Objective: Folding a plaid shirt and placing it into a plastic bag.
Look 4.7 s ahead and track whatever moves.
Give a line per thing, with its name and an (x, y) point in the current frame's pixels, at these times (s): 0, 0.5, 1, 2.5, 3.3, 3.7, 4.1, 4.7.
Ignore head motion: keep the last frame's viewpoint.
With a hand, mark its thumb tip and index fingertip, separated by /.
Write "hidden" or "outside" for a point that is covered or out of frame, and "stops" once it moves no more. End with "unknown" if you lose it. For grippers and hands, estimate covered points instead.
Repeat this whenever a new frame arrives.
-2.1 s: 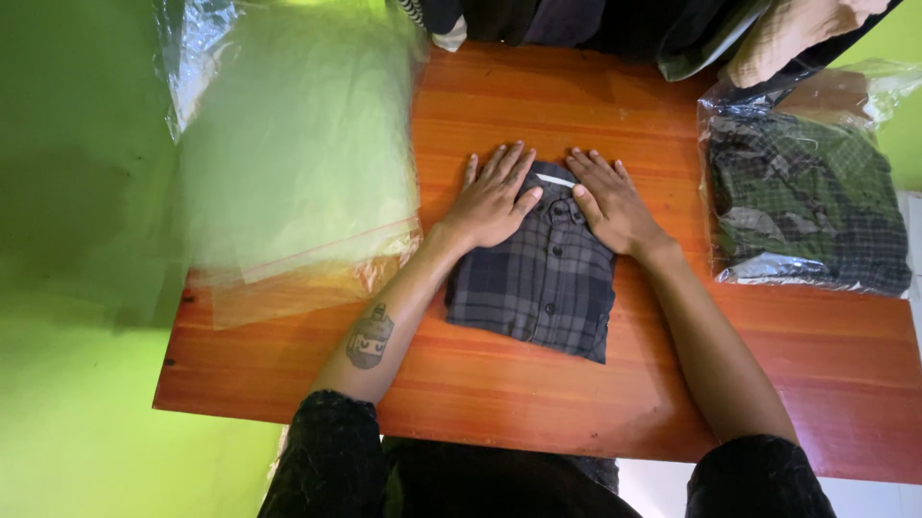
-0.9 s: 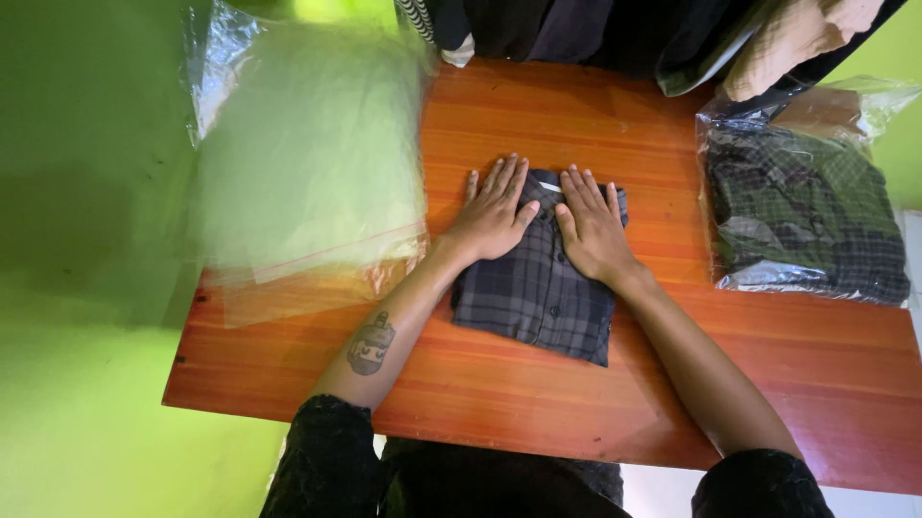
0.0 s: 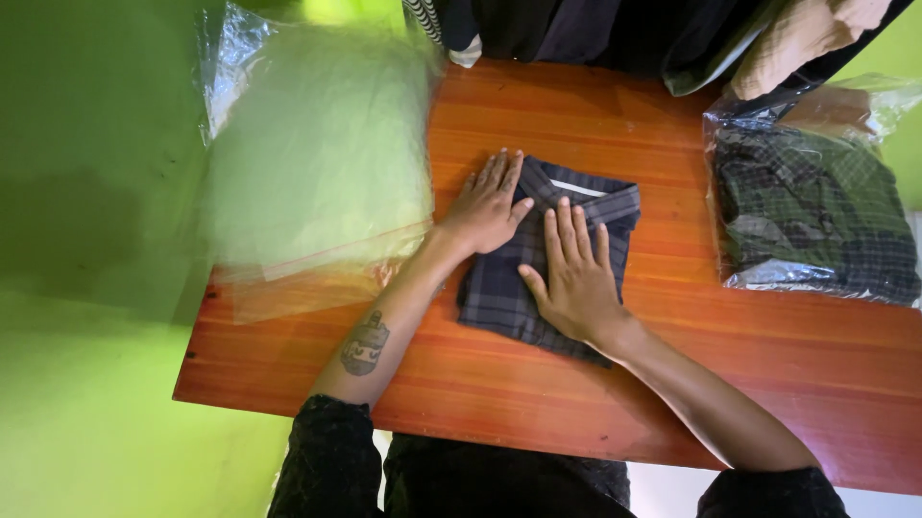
folded dark gray plaid shirt: (552, 260) (561, 253) (577, 179) (584, 143) stops
clear plastic bag: hidden hidden hidden (331, 163) (335, 159) (506, 171) (537, 190) (542, 198)
left hand: (529, 202)/(514, 150) (518, 314)/(522, 221) (544, 255)/(542, 181) (373, 169)/(320, 140) (366, 160)/(353, 151) (557, 225)/(524, 187) (567, 204)/(540, 159) (493, 202)/(471, 164)
right hand: (523, 269)/(552, 213) (547, 347)/(571, 260) (594, 261)/(605, 199) (607, 228)/(622, 188) (607, 229)/(620, 189) (624, 235)/(618, 208) (615, 236)/(609, 209) (650, 283)/(655, 182)

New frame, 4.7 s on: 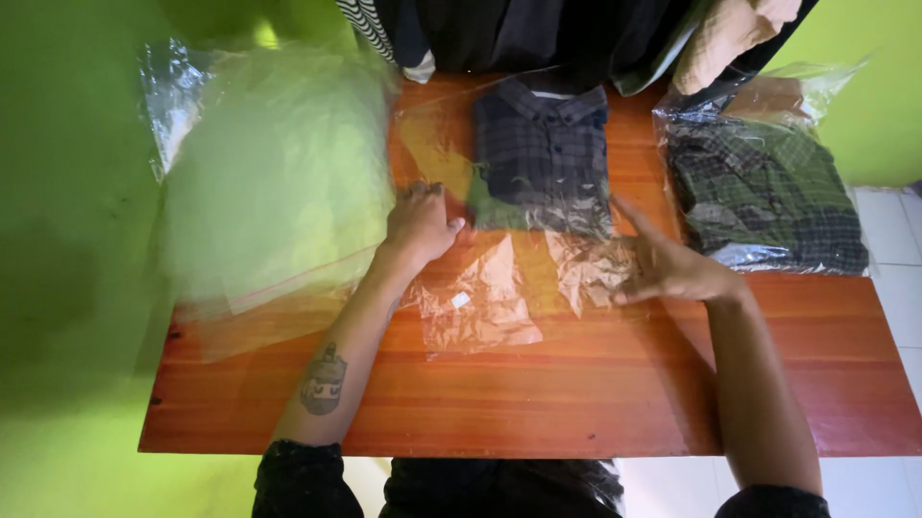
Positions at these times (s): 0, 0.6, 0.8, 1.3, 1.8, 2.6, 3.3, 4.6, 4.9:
clear plastic bag: (507, 213) (509, 212) (510, 218) (518, 248) (524, 262) (555, 251) (576, 258) (722, 261) (737, 269)
left hand: (461, 220)/(437, 185) (458, 224)/(434, 193) (462, 231)/(444, 193) (454, 230)/(437, 197) (455, 231)/(439, 196) (470, 232)/(454, 181) (477, 218)/(485, 178) (518, 149)/(468, 117) (518, 155)/(458, 124)
right hand: (617, 286)/(611, 189) (610, 267)/(602, 200) (614, 267)/(619, 191) (618, 269)/(608, 257) (620, 231)/(616, 227) (645, 208)/(650, 195) (669, 220)/(692, 170) (820, 257)/(856, 229) (683, 300)/(693, 256)

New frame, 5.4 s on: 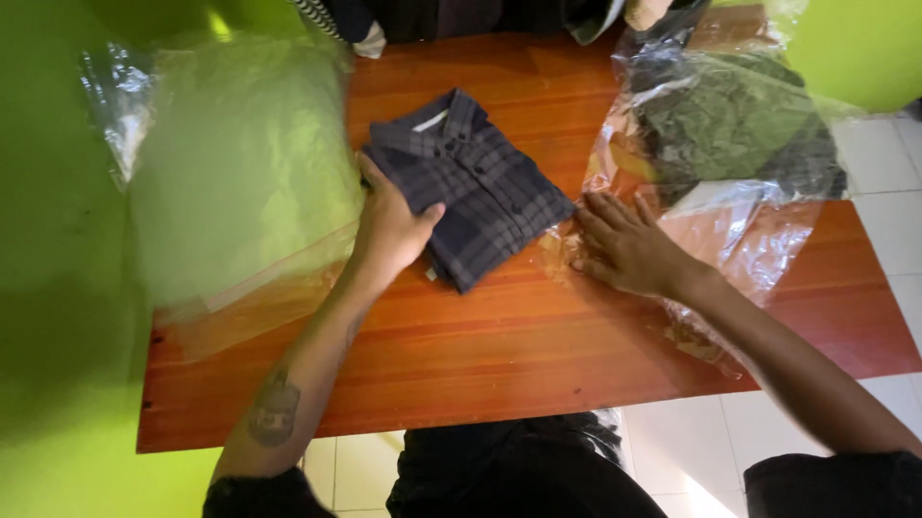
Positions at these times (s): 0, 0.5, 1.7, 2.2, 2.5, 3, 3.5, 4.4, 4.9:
folded dark gray plaid shirt: (467, 190) (459, 190) (442, 235) (444, 241) (447, 244) (465, 259) (459, 262) (443, 273) (444, 276)
clear plastic bag: (694, 204) (687, 208) (627, 159) (628, 174) (628, 174) (628, 174) (618, 161) stops
left hand: (435, 200)/(349, 150) (491, 167)/(521, 134) (505, 192)/(490, 177) (428, 123)/(393, 121) (438, 172)/(410, 160) (437, 209)/(382, 128) (496, 219)/(487, 184) (489, 253)/(476, 221) (490, 239)/(486, 223)
right hand: (577, 264)/(579, 204) (575, 269)/(569, 215) (535, 150)/(538, 119) (513, 210)/(521, 204) (515, 215)/(525, 215) (529, 199)/(528, 180) (552, 232)/(538, 183) (545, 238)/(545, 210) (564, 201)/(556, 197)

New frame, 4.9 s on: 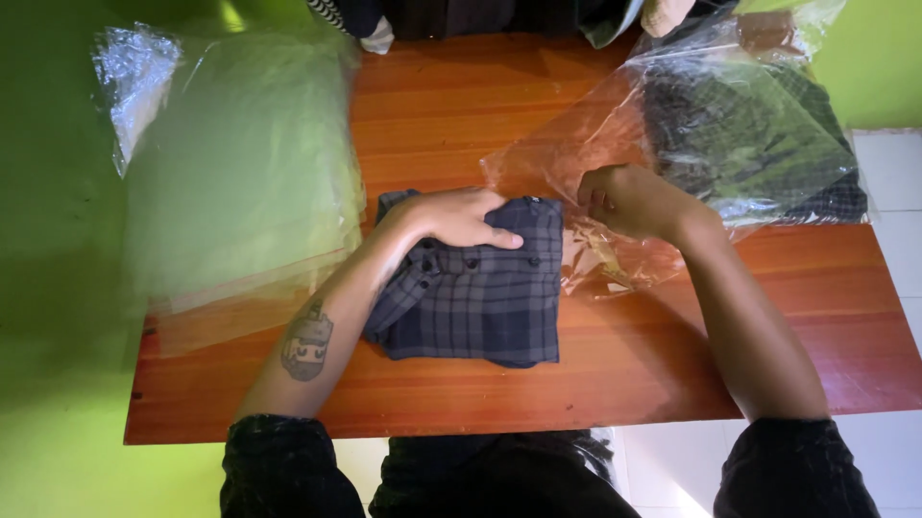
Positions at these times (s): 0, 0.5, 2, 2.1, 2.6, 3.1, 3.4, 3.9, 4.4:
folded dark gray plaid shirt: (467, 279) (466, 257) (469, 254) (470, 256) (466, 259) (474, 263) (476, 259) (467, 270) (456, 319)
clear plastic bag: (660, 165) (666, 166) (647, 169) (646, 171) (642, 168) (636, 172) (641, 168) (611, 166) (515, 157)
left hand: (517, 246)/(513, 227) (500, 199)/(491, 196) (489, 190)/(490, 191) (490, 192)/(491, 192) (492, 192)/(488, 194) (479, 158)/(455, 131) (497, 173)/(493, 142) (475, 193)/(472, 184) (415, 254)/(413, 239)
right hand: (595, 209)/(586, 205) (578, 218)/(572, 208) (583, 211)/(569, 186) (573, 230)/(550, 203) (568, 276)/(580, 267) (529, 285)/(545, 232) (525, 331)/(523, 208) (542, 297)/(530, 231) (534, 286)/(511, 261)

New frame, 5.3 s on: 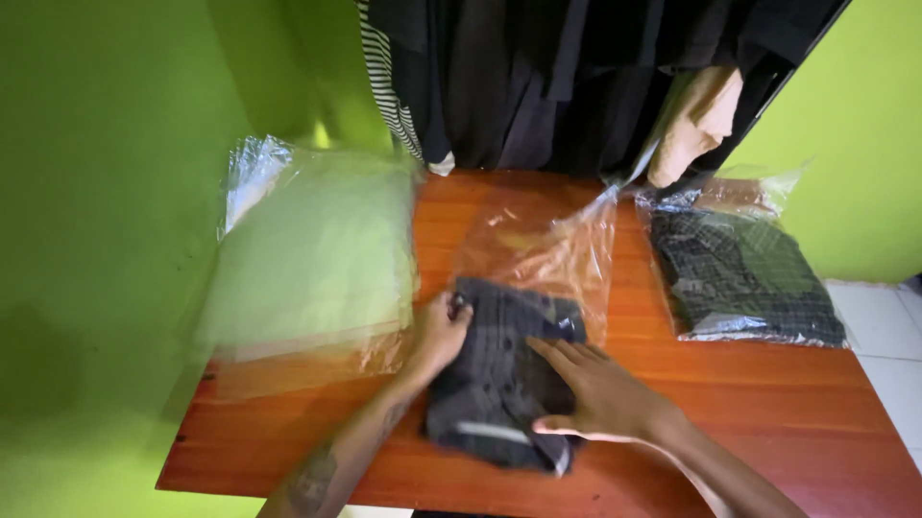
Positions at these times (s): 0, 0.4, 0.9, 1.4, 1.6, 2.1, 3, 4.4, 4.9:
folded dark gray plaid shirt: (507, 371) (519, 383) (519, 379) (518, 385) (518, 384) (523, 376) (522, 380) (535, 330) (529, 333)
clear plastic bag: (536, 262) (522, 239) (525, 234) (523, 235) (524, 232) (529, 233) (539, 241) (551, 251) (551, 255)
left hand: (467, 304)/(458, 297) (470, 322)/(457, 310) (469, 316)/(445, 298) (522, 374)/(517, 341) (536, 386)/(527, 328) (544, 363)/(534, 307) (527, 312)/(526, 288) (535, 261)/(520, 234) (538, 438)/(554, 333)
right hand: (535, 425)/(530, 332) (587, 291)/(621, 246) (557, 355)/(573, 283) (605, 312)/(625, 282) (601, 311)/(618, 281) (600, 301)/(596, 285) (588, 312)/(580, 292) (587, 337)/(583, 308) (596, 325)/(615, 292)

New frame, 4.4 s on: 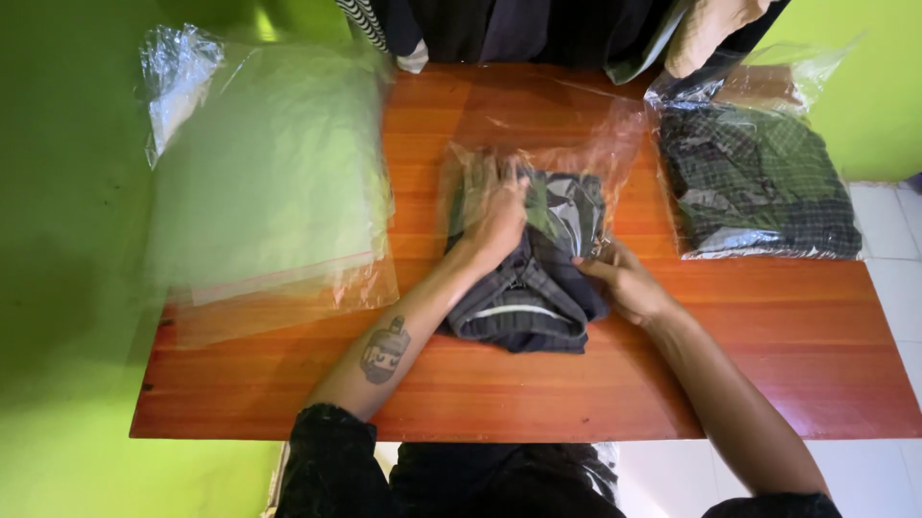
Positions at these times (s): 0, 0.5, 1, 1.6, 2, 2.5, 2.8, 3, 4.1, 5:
folded dark gray plaid shirt: (526, 259) (525, 258) (526, 229) (527, 189) (521, 189) (530, 195) (531, 196) (526, 179) (518, 159) (507, 165)
clear plastic bag: (542, 176) (542, 180) (542, 183) (544, 183) (537, 188) (547, 194) (547, 193) (536, 178) (527, 179) (518, 183)
left hand: (524, 188)/(508, 159) (532, 364)/(547, 260) (491, 290)/(550, 242) (494, 245)/(519, 193) (452, 231)/(440, 187) (444, 233)/(433, 199) (436, 245)/(436, 211) (440, 255)/(440, 222) (450, 268)/(433, 231) (504, 244)/(511, 182)
right hand: (578, 265)/(574, 237) (589, 252)/(607, 218) (587, 262)/(600, 219) (596, 243)/(624, 214) (554, 276)/(581, 213) (503, 277)/(477, 233) (507, 260)/(485, 217) (515, 248)/(490, 206) (541, 281)/(521, 261) (574, 249)/(610, 195)

